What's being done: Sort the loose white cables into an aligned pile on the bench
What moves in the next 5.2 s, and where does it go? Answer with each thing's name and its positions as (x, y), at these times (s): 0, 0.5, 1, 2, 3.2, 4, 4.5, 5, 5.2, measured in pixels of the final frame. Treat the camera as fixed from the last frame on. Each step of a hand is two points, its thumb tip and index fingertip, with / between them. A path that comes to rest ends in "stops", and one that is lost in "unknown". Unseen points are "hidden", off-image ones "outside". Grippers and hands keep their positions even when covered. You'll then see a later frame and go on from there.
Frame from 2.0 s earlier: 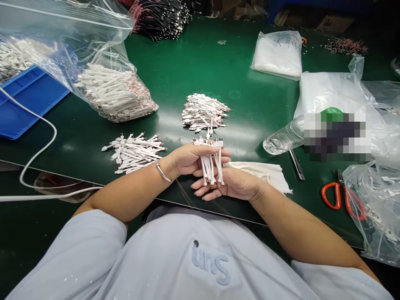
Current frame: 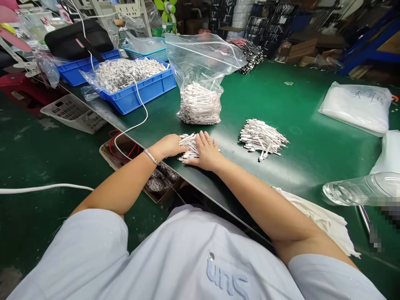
small bunch of white cables: (186, 142) (183, 120) hidden hidden hidden hidden hidden hidden hidden
small bunch of white cables: hidden hidden hidden hidden (278, 124) (274, 105) (293, 134) (287, 178) (288, 175)
left hand: (189, 151)/(180, 152) (179, 129)/(176, 132) (194, 160)/(202, 131) (266, 135)/(269, 132) (268, 128)/(264, 125) (265, 104)/(264, 104) (293, 148)/(279, 151) (274, 185)/(285, 191) (281, 186)/(285, 189)
right hand: (183, 160)/(197, 135) (185, 157)/(196, 135) (219, 184)/(222, 168) (260, 188)/(254, 181) (266, 135)/(269, 136) (260, 138)/(264, 141) (298, 139)/(279, 132) (270, 178)/(262, 157) (270, 175)/(272, 150)

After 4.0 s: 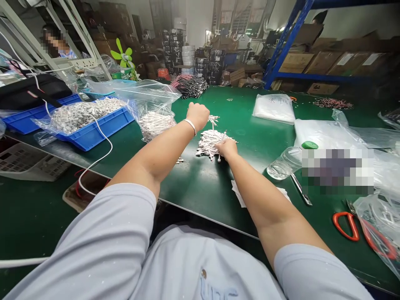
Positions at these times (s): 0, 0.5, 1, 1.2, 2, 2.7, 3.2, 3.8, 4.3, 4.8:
small bunch of white cables: (212, 120) (224, 138) (233, 172) (232, 169) (231, 172) (232, 170) (225, 171) (227, 173) stops
left hand: (206, 120)/(206, 120) (227, 148)/(221, 152) (228, 181)/(237, 182) (233, 180)/(238, 181) (237, 177)/(240, 176) (233, 170)/(242, 169) (230, 171)/(236, 164) (228, 161)/(234, 162) (224, 169)/(230, 160) (223, 172)/(231, 160)
right hand: (215, 146)/(219, 147) (227, 140)/(220, 138) (216, 174)/(212, 160) (216, 172)/(217, 152) (220, 174)/(224, 152) (217, 183)/(215, 172) (215, 178)/(213, 184) (221, 180)/(217, 182) (222, 180)/(218, 176) (221, 179)/(219, 177)

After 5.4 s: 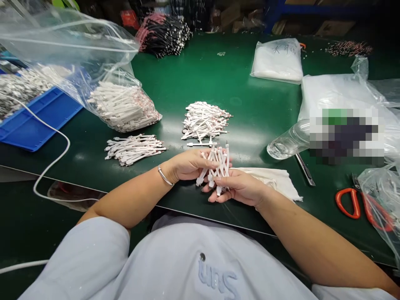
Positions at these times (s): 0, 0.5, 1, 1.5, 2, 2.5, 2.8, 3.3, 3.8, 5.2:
small bunch of white cables: (216, 166) (203, 161) (207, 160) (208, 159) (208, 157) (210, 157) (209, 158) (213, 157) stops
left hand: (223, 166)/(230, 160) (215, 152)/(217, 144) (212, 147)/(214, 143) (209, 144)/(213, 141) (208, 142)/(212, 141) (208, 142)/(212, 140) (208, 142)/(213, 140) (209, 140)/(216, 136) stops
right hand: (211, 181)/(206, 182) (211, 169)/(212, 174) (217, 164)/(219, 169) (216, 166)/(218, 171) (220, 170)/(225, 179) (223, 158)/(228, 167) (214, 168)/(217, 172) (211, 173)/(210, 172) (216, 169)/(218, 163) (206, 174)/(207, 177)

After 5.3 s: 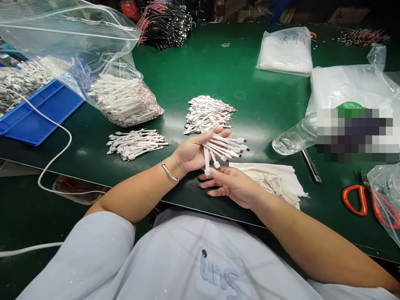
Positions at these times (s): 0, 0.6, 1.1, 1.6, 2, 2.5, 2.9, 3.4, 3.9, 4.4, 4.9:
small bunch of white cables: (218, 148) (217, 150) (231, 172) (227, 157) (226, 155) (222, 160) (222, 155) (222, 155) (223, 157) (214, 174) (195, 197)
left hand: (213, 132)/(222, 130) (220, 139)/(228, 133) (239, 212)/(254, 158) (204, 124)/(207, 124) (225, 148)/(227, 153) (232, 156)/(238, 164) (226, 157)/(229, 154) (237, 165)/(232, 153) (205, 130)/(234, 151) (243, 187)/(225, 191) (185, 194)/(187, 195)
right hand: (207, 172)/(205, 174) (228, 164)/(202, 195) (222, 171)/(208, 175) (217, 173)/(207, 174) (217, 169)/(213, 177) (213, 174)/(212, 190) (214, 171)/(213, 184) (213, 175)/(213, 187) (215, 173)/(214, 186) (206, 198)/(210, 210) (184, 207)/(198, 209)

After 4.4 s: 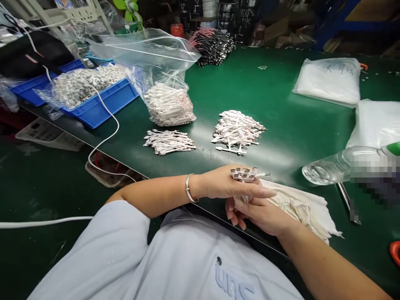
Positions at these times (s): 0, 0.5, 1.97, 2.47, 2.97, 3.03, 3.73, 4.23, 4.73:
small bunch of white cables: (244, 182) (217, 201) hidden hidden hidden hidden hidden hidden hidden
large bundle of white cables: (169, 142) (169, 142) (179, 144) (186, 135) (192, 146) (195, 146) (191, 139) (192, 142) (192, 137)
left hand: (277, 198)/(254, 200) (208, 196)/(209, 196) (168, 155)/(173, 146) (193, 139)/(193, 130) unknown
right hand: (232, 202)/(231, 216) (207, 206)/(218, 213) (186, 121)/(185, 123) (179, 137)/(184, 128) (185, 137)/(187, 135) (191, 133)/(191, 133) (188, 120)/(188, 126) (184, 129)/(187, 130) (192, 124)/(193, 130)

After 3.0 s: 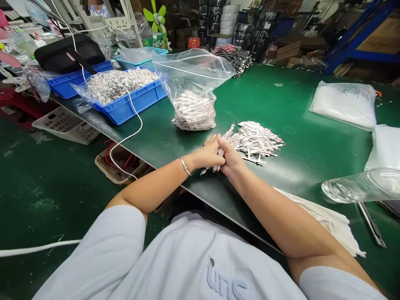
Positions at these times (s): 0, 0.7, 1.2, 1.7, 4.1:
large bundle of white cables: (219, 150) (221, 143) (218, 146) (218, 142) (221, 150)
left hand: (223, 163)/(227, 141) (213, 132)/(204, 122) (206, 136)/(205, 137) (222, 147)/(211, 138) (205, 182)/(217, 176)
right hand: (217, 138)/(216, 138) (222, 125)/(219, 130) (213, 133)/(215, 134) (221, 130)/(220, 135) (221, 132)/(221, 136)

